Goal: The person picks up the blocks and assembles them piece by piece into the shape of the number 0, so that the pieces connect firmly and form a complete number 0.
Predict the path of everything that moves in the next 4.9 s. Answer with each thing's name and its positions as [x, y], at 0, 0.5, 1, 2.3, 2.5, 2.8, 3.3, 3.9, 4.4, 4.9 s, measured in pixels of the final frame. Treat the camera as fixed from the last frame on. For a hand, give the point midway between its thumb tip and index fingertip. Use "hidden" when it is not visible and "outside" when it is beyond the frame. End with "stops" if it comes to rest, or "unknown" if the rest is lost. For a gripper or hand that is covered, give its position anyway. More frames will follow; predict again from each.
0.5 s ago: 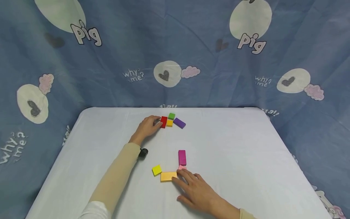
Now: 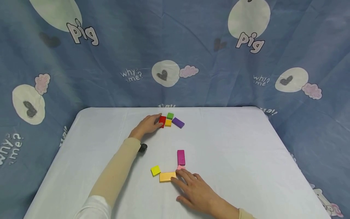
red rectangular block: [162, 122] [160, 122] [160, 122] [158, 130] [158, 135] [157, 141] [157, 148] [157, 153] [155, 154] [156, 156]
left hand: [157, 119] [157, 119] [157, 119] [156, 126] [155, 131] [155, 138] [155, 145] [154, 150] stops

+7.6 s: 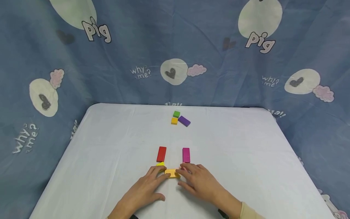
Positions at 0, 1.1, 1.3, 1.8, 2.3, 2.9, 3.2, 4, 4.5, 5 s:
small orange-yellow square block: [174, 121] [174, 121] [174, 121] [174, 121] [174, 121] [174, 121] [174, 121] [176, 121] [178, 130] [181, 136]
right hand: [173, 175] [185, 121] [184, 120] [181, 119] [175, 118] [170, 120] [170, 122] [170, 121] [173, 127] [176, 134]

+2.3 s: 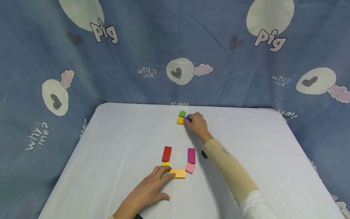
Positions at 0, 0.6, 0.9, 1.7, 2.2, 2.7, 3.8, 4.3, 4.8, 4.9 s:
small orange-yellow square block: [180, 121] [180, 121] [180, 121] [181, 121] [183, 130] [186, 137] [187, 142] [188, 144] stops
right hand: [181, 118] [175, 120] [175, 121] [176, 121] [179, 127] [182, 134] [181, 138] stops

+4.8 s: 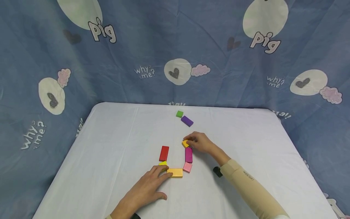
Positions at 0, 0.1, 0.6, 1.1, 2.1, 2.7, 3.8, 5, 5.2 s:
left hand: [166, 185] [166, 185] [166, 185] [166, 185] [160, 155] [155, 127] [170, 116] [175, 112] [175, 113]
right hand: [180, 140] [180, 140] [182, 157] [174, 180] stops

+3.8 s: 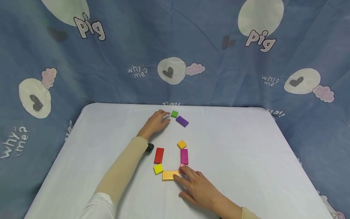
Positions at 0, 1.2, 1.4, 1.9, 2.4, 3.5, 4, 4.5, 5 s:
small green square block: [174, 114] [175, 114] [174, 113] [174, 115] [173, 114] [169, 122] [165, 132] [164, 139] [165, 142]
left hand: [165, 117] [170, 112] [169, 113] [169, 114] [169, 113] [164, 120] [161, 129] [159, 135] [160, 138]

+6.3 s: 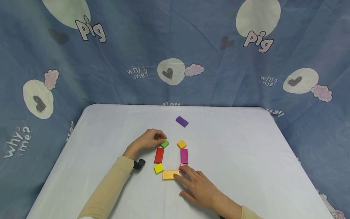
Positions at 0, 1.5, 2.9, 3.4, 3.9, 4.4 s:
left hand: [160, 140] [157, 145] [160, 188] stops
right hand: [171, 184] [172, 185] [172, 175] [181, 124] [177, 123] [176, 122]

